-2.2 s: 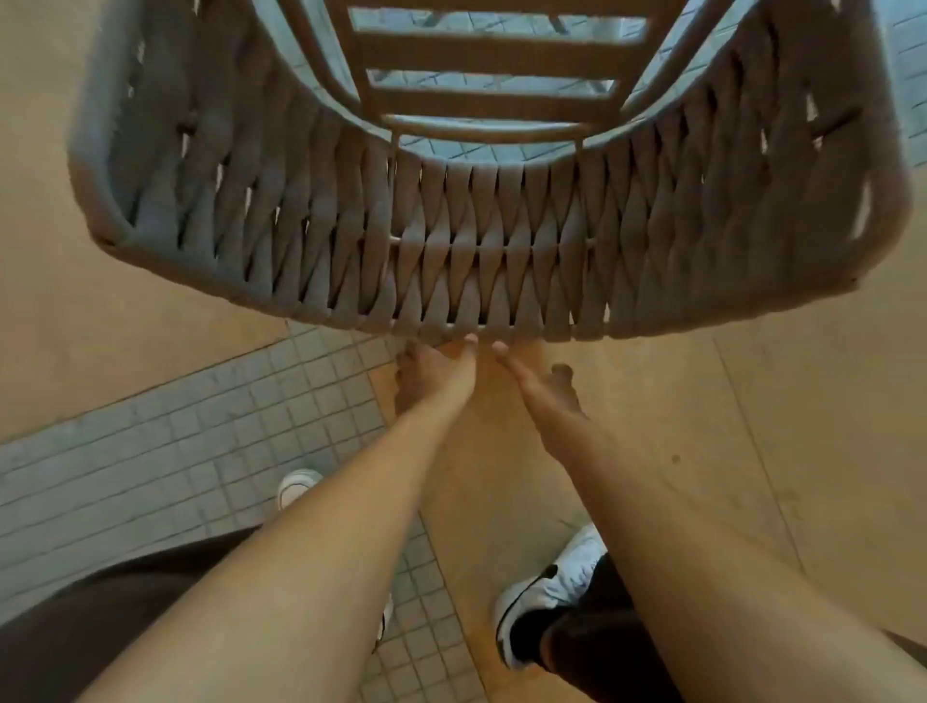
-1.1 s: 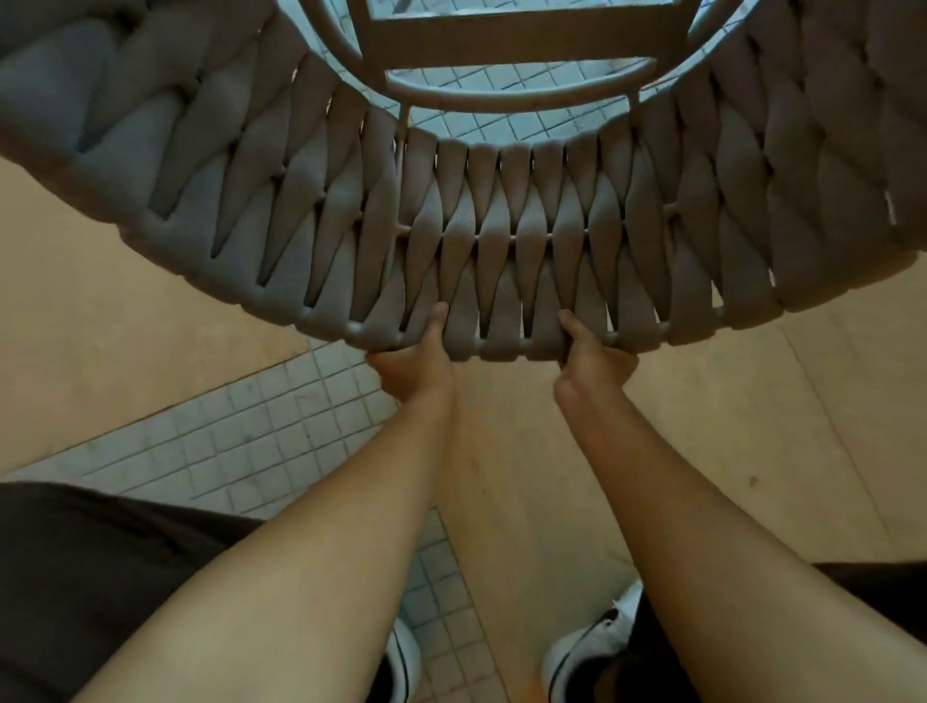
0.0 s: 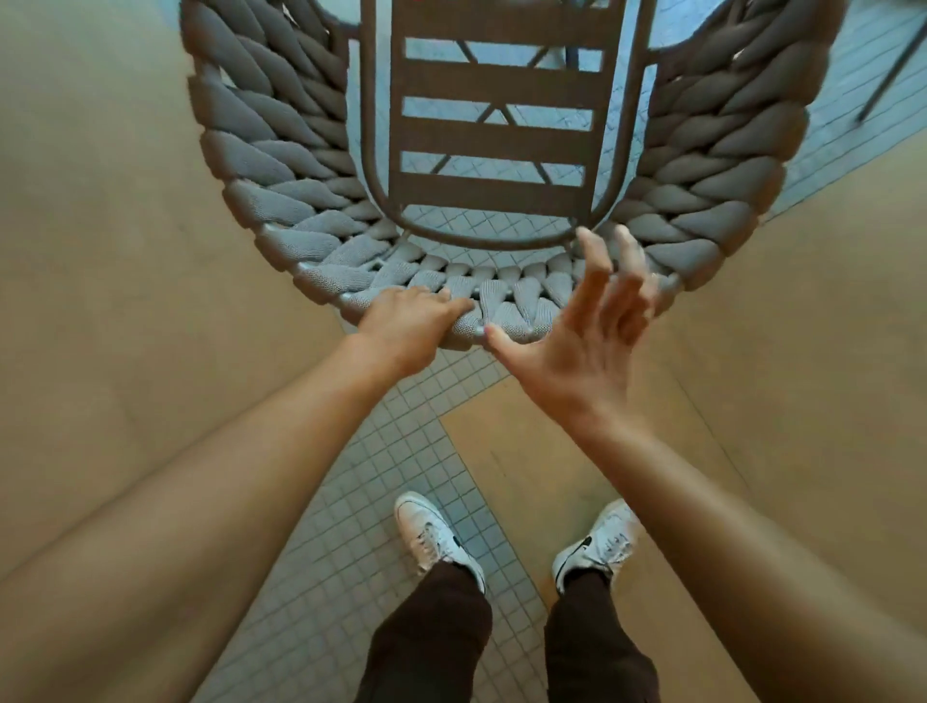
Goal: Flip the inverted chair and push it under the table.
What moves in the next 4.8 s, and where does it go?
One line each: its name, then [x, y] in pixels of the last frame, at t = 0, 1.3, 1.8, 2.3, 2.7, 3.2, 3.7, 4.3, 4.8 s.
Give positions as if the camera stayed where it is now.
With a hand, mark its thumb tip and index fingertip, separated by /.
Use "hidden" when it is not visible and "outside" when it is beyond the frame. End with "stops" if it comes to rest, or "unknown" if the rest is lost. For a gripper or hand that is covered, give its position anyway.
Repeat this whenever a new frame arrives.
gray woven chair with slatted seat: [495, 159] outside outside outside outside outside outside outside outside
left hand: [434, 323]/[472, 290] [462, 66]/[464, 51] outside outside outside outside outside outside outside
right hand: [487, 325]/[570, 238] [489, 85]/[531, 85] outside outside outside outside outside outside outside

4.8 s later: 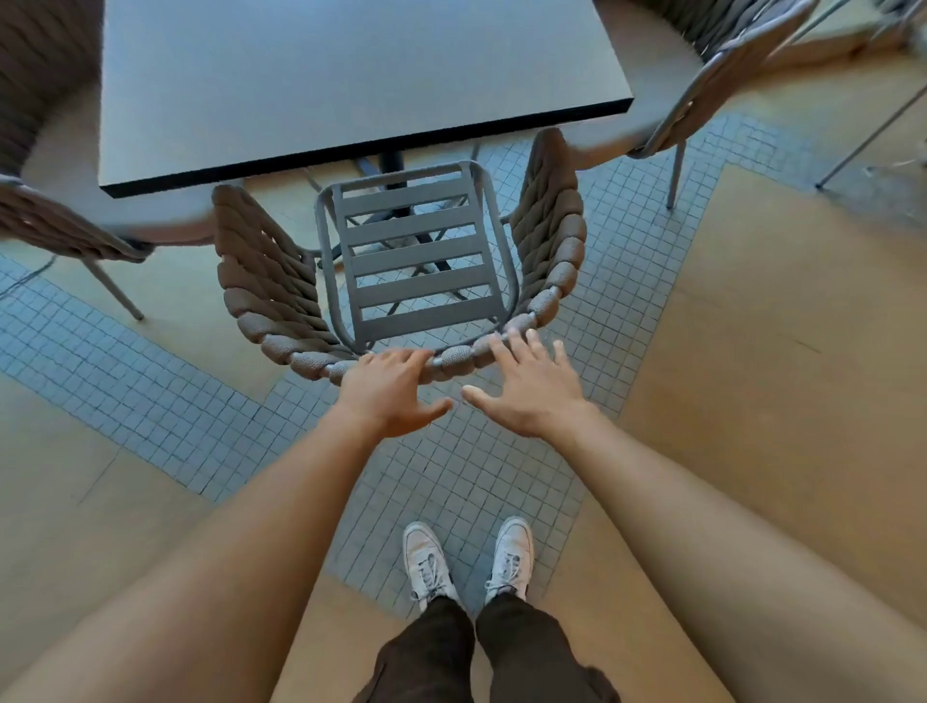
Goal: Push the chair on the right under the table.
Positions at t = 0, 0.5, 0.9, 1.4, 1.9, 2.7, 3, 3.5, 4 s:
left hand: [455, 395]/[433, 345] [569, 367]/[548, 299] [755, 311]/[721, 243] [916, 197]/[868, 132] outside/[917, 23] outside outside outside outside
right hand: [464, 382]/[495, 330] [601, 379]/[658, 321] [819, 319]/[859, 261] outside outside outside outside outside outside

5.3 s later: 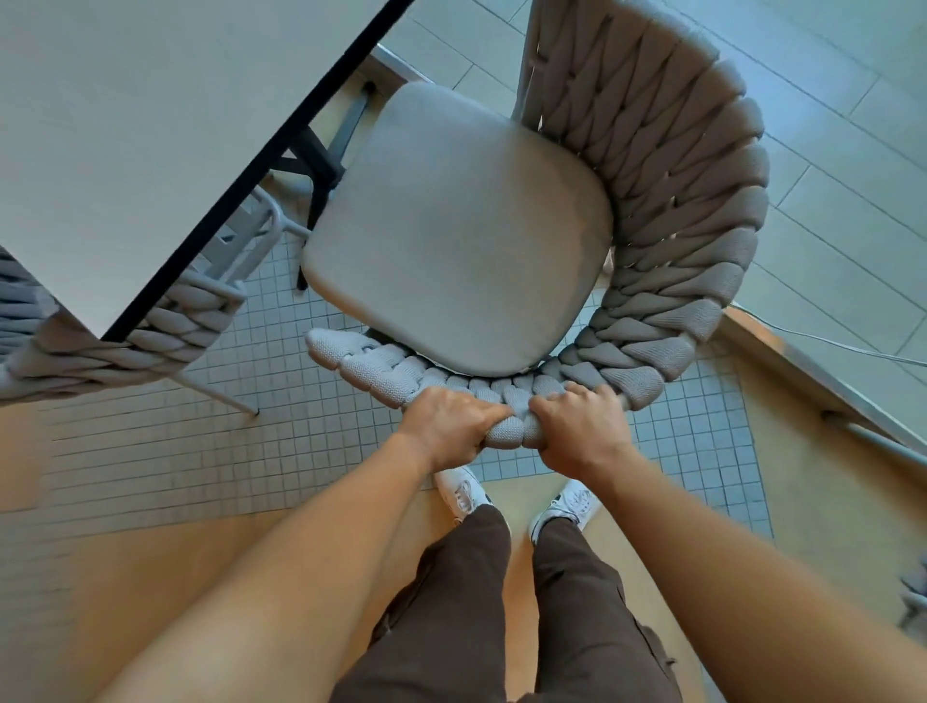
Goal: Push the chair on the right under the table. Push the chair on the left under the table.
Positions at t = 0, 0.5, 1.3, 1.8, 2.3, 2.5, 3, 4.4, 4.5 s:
gray woven chair with cushioned seat: [507, 239] [490, 228] [474, 224] [464, 220] [457, 223] [456, 222] stops
left hand: [484, 433]/[511, 408] [473, 414]/[487, 380] [604, 383]/[567, 360] [582, 385]/[553, 361] [568, 393]/[534, 367] [568, 392]/[544, 361] [598, 401]/[554, 356] outside outside
right hand: [542, 433]/[538, 413] [510, 418]/[507, 393] [637, 349]/[629, 321] [621, 355]/[612, 323] [601, 357]/[598, 330] [602, 361]/[600, 330] [625, 390]/[610, 347] outside outside

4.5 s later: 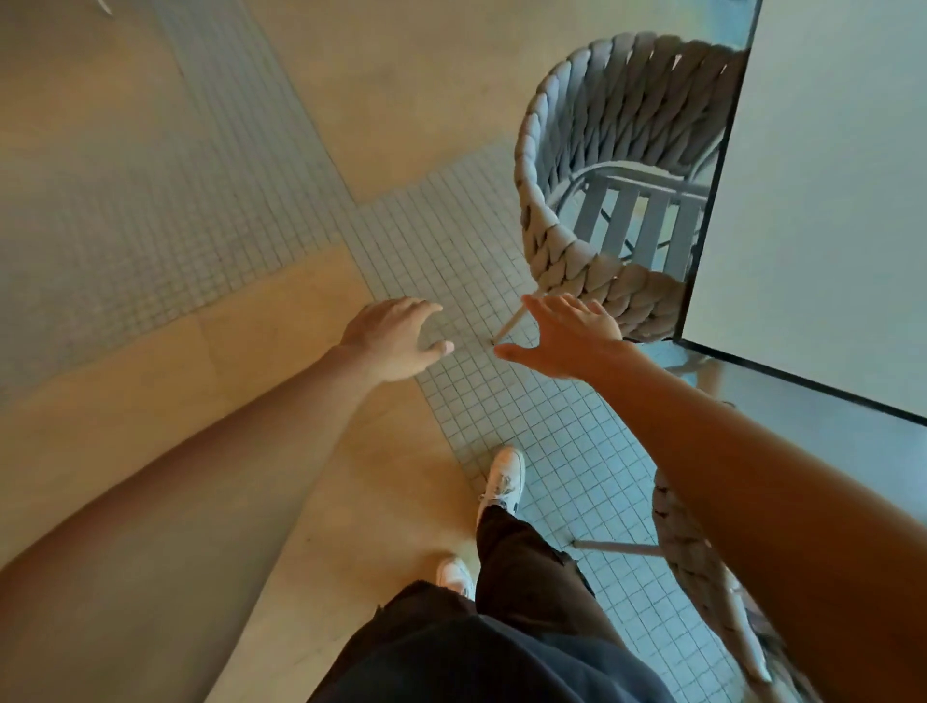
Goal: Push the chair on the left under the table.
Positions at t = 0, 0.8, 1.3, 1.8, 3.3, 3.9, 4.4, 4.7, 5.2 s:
left hand: [454, 343]/[438, 300] [419, 107]/[408, 89] outside outside outside outside outside outside outside
right hand: [497, 346]/[526, 290] [445, 142]/[478, 116] [439, 24]/[481, 12] outside outside outside outside outside outside

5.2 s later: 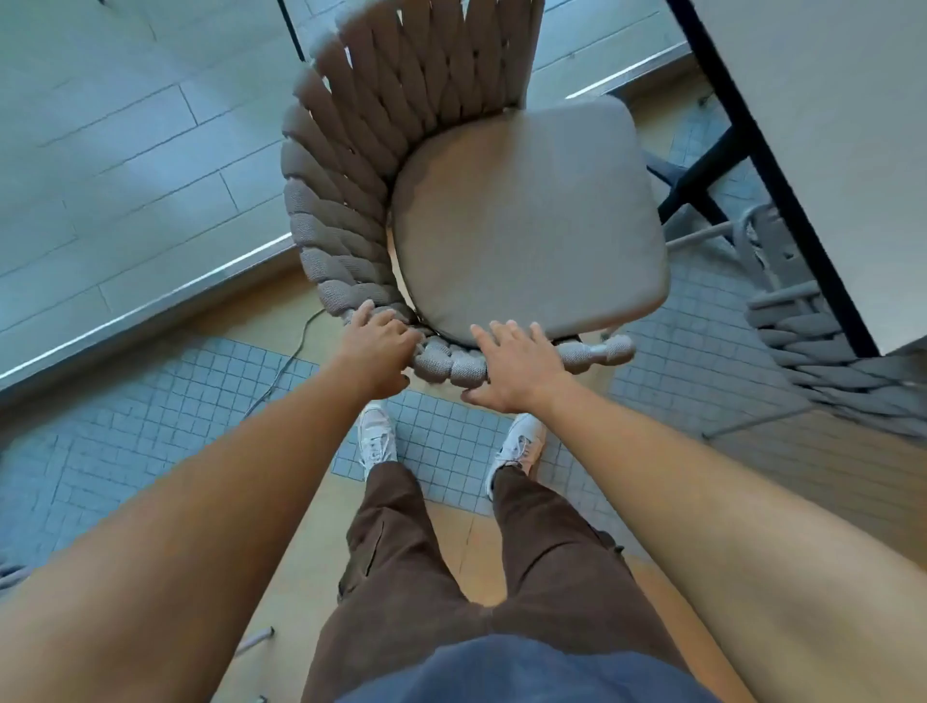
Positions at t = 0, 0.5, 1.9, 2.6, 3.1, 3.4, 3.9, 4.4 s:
gray woven chair with cushioned seat: [492, 210] [482, 231] [528, 227] [556, 203] [567, 190] [568, 185] stops
left hand: [412, 377]/[418, 336] [391, 348]/[393, 332] [423, 333]/[434, 318] [449, 308]/[460, 290] [461, 282]/[471, 266] [460, 290]/[484, 270] [453, 262]/[473, 254] [440, 294]/[482, 254]
right hand: [460, 392]/[476, 321] [400, 368]/[432, 341] [418, 357]/[461, 345] [453, 329]/[486, 320] [464, 303]/[497, 299] [460, 296]/[499, 294] [460, 292]/[496, 289] [456, 284]/[504, 296]

